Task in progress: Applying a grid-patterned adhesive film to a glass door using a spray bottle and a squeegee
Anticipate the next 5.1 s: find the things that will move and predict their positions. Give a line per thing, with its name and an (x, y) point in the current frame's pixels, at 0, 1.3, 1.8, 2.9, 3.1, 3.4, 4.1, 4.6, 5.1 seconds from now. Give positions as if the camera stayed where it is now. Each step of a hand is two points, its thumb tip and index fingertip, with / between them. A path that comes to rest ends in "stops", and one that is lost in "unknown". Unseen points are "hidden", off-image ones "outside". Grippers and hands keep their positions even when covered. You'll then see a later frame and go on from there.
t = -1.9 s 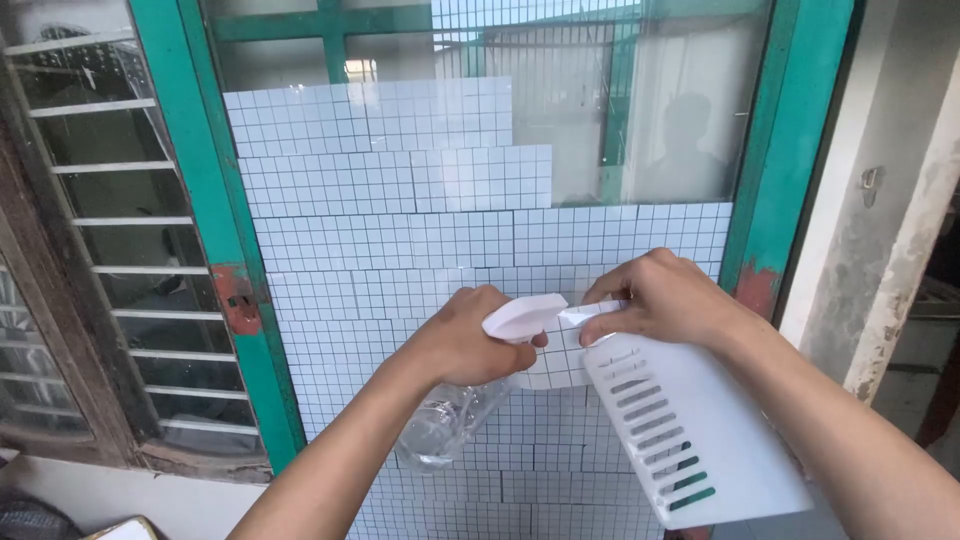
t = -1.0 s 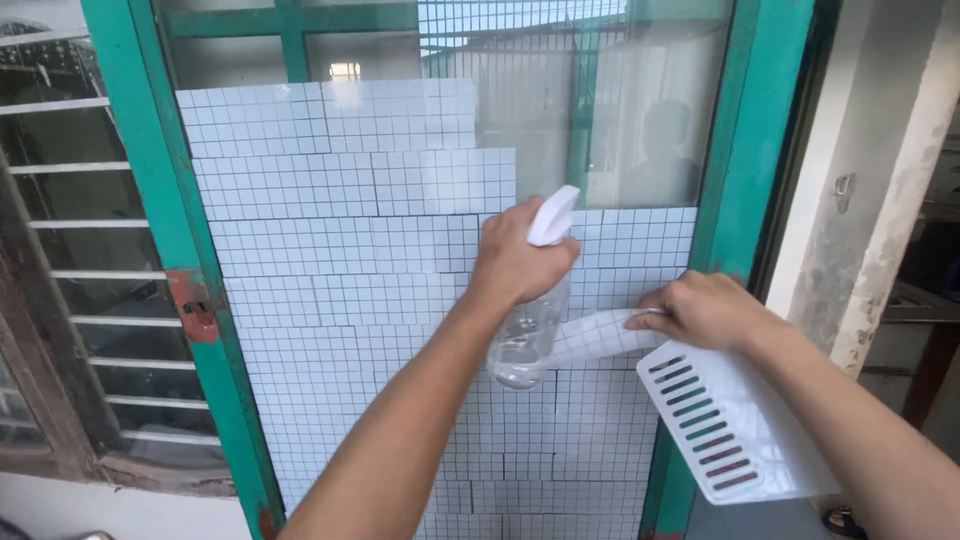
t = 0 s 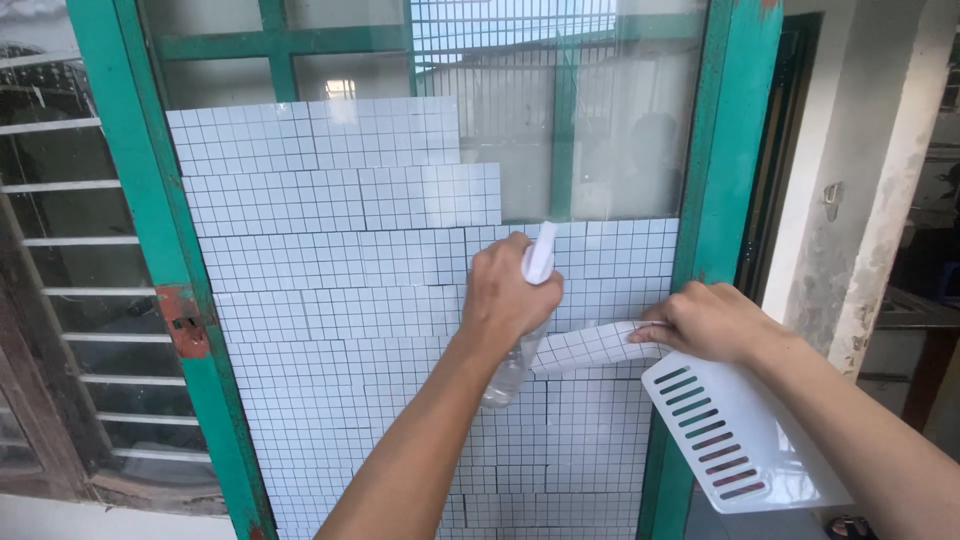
clear spray bottle with white nozzle: (518, 327) (494, 275) (492, 279) (488, 284) (489, 284) (494, 309) stops
white slotted plastic squeegee: (739, 430) (642, 319) (634, 335) (633, 334) (631, 335) (633, 336) (652, 340) stops
strip of grid-patterned film: (594, 345) (557, 189) (558, 192) (558, 191) (557, 191) (561, 189) stops
left hand: (545, 274)/(532, 261) (520, 236)/(512, 202) (522, 249)/(504, 206) (518, 254)/(510, 197) (517, 256)/(508, 197) (537, 294)/(541, 206) (538, 296)/(531, 208) (533, 289)/(525, 200) (534, 287)/(524, 198)
right hand: (633, 333)/(648, 336) (611, 228)/(613, 183) (617, 226)/(636, 186) (610, 229)/(645, 180) (605, 230)/(646, 183) (611, 228)/(650, 182) (616, 229)/(648, 180) (616, 229)/(642, 184) (621, 223)/(641, 179)

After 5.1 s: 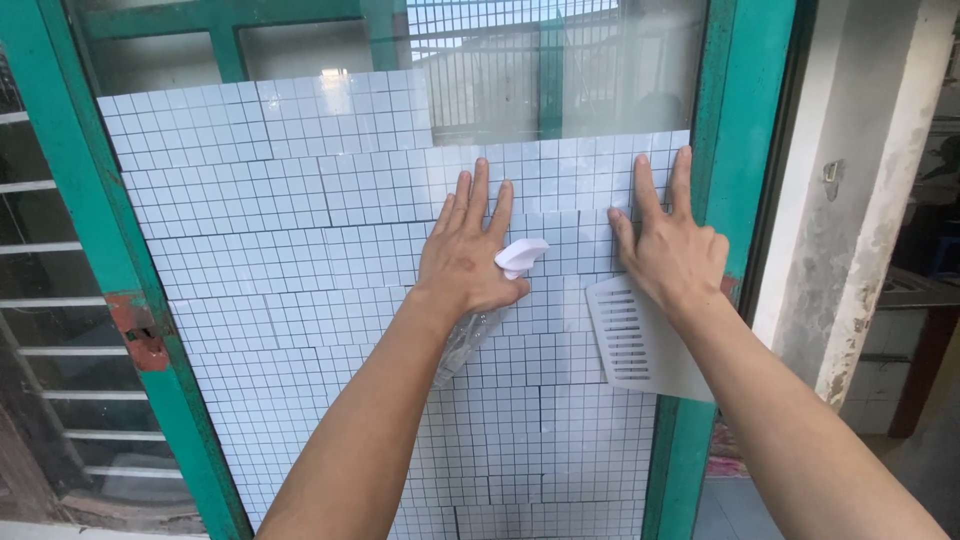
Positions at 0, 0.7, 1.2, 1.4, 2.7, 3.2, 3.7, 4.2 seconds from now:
white slotted plastic squeegee: (648, 337) (652, 335) (655, 331) (655, 330) hidden hidden hidden (645, 120)
left hand: (522, 285)/(508, 185) (523, 287)/(519, 189) (521, 288)/(523, 192) stops
right hand: (617, 210)/(640, 161) (619, 205)/(642, 154) (620, 207)/(636, 161) (621, 207)/(637, 161) (648, 303)/(665, 395) unknown

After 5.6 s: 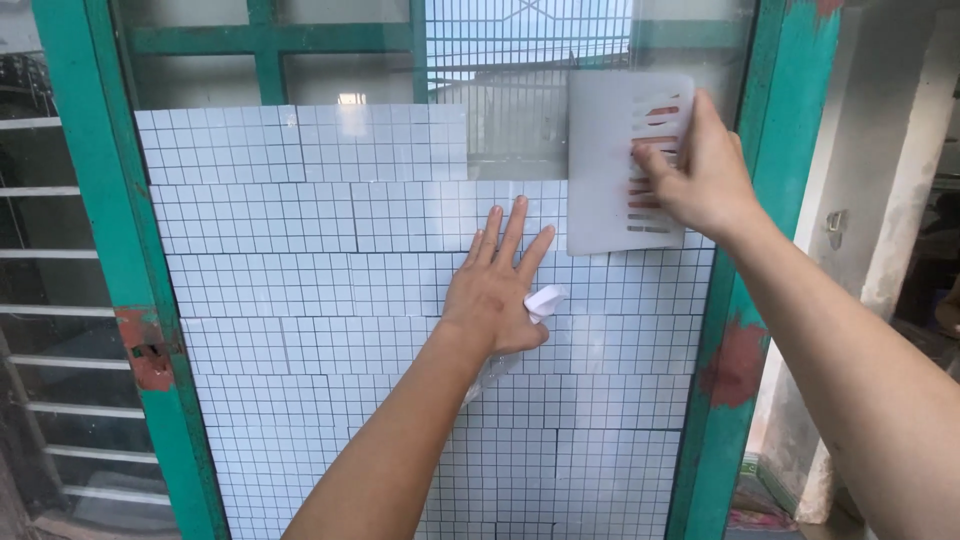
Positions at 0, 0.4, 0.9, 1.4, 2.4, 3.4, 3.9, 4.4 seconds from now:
clear spray bottle with white nozzle: (502, 345) (499, 344) (496, 347) (489, 344) (472, 348) (468, 348) (466, 347) (483, 350)
white slotted plastic squeegee: (629, 162) (791, 161) (597, 159) (798, 158) (751, 148) (693, 158) (660, 266) (653, 328)
left hand: (544, 331)/(550, 226) (538, 332)/(549, 229) (536, 333)/(530, 255) (528, 337)/(532, 248) (506, 343)/(520, 259) (497, 343)/(513, 266) (496, 345)/(512, 265) (511, 343)/(531, 247)
right hand: (640, 145)/(664, 114) (793, 152)/(831, 121) (608, 138)/(626, 105) (806, 154)/(843, 129) (768, 136)/(809, 121) (710, 143)/(747, 130) (687, 267)/(694, 256) (655, 307)/(687, 296)

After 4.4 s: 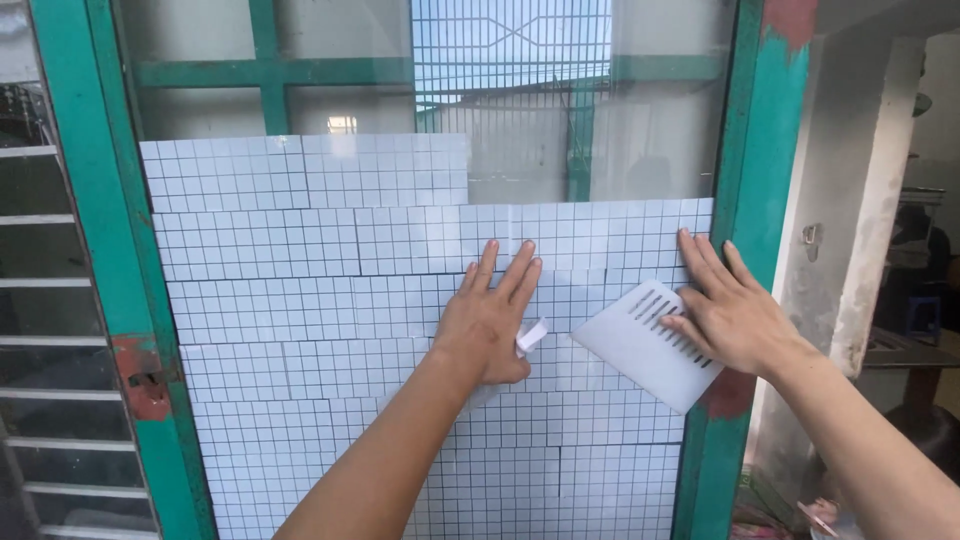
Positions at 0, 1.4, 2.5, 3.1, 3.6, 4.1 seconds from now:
clear spray bottle with white nozzle: (492, 372) (489, 380) (457, 377) (404, 396) (389, 405) (386, 407)
white slotted plastic squeegee: (657, 345) (665, 338) (678, 341) (681, 342) (550, 377) (546, 369)
left hand: (520, 364)/(536, 268) (520, 370)/(534, 265) (492, 366)/(499, 258) (454, 370)/(443, 257) (434, 370)/(424, 260) (434, 374)/(426, 262)
right hand: (659, 324)/(688, 313) (673, 322)/(714, 316) (685, 321)/(724, 317) (689, 319)/(720, 314) (532, 357)/(562, 343) (533, 343)/(559, 334)

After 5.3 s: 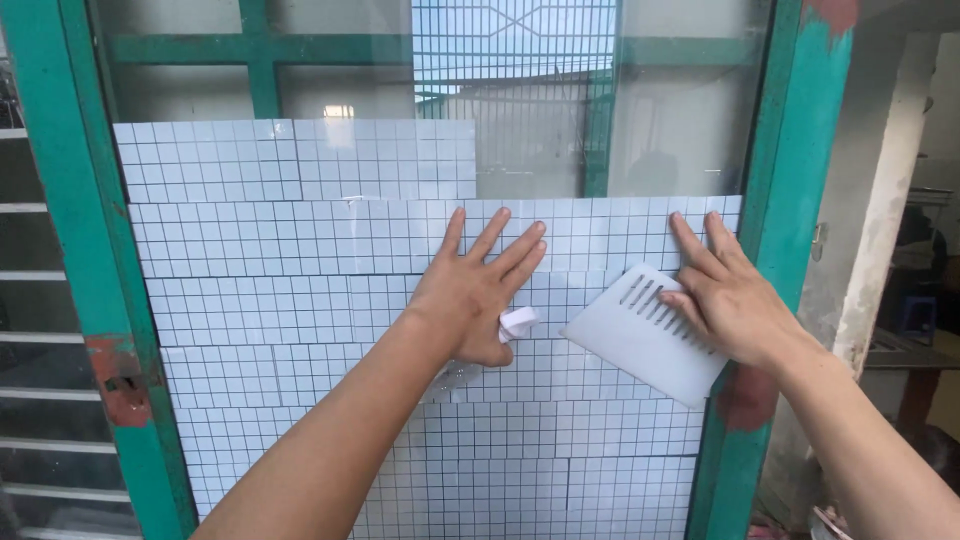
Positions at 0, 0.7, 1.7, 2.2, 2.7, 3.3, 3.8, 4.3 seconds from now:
white slotted plastic squeegee: (653, 333) (661, 329) (801, 185) (792, 194) (820, 182) (668, 398) (665, 405) (667, 408)
right hand: (667, 299)/(694, 302) (676, 292)/(706, 302) (806, 194)/(857, 196) (821, 182)/(841, 160) (836, 184)/(876, 171) (683, 396)/(677, 371) (681, 405)/(677, 377) (681, 406)/(683, 384)

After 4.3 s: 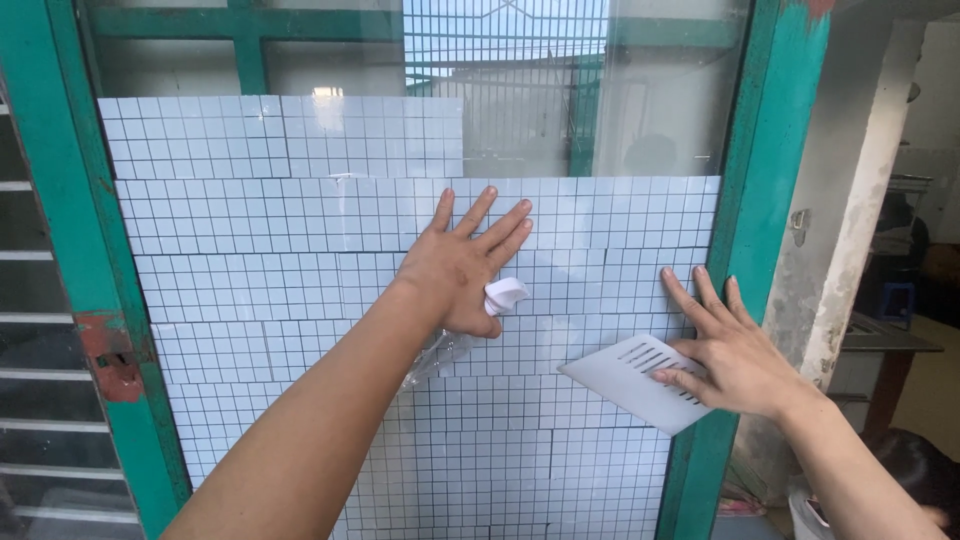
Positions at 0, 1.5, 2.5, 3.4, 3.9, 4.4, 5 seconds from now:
clear spray bottle with white nozzle: (454, 337) (459, 334) (325, 401) (322, 398) (311, 398) (203, 354) (192, 347)
white slotted plastic squeegee: (646, 382) (589, 442) (477, 348) (475, 365) (470, 366) (470, 371) (374, 325)
left hand: (502, 331)/(531, 224) (503, 332)/(531, 224) (376, 373)/(376, 262) (367, 373)/(375, 261) (354, 372)/(366, 259) (258, 306)/(187, 210) (238, 308)/(182, 211)
right hand: (659, 381)/(662, 361) (595, 442)/(596, 422) (467, 330)/(480, 318) (471, 352)/(496, 345) (467, 348)/(485, 344) (467, 351)/(494, 349) (356, 310)/(388, 303)

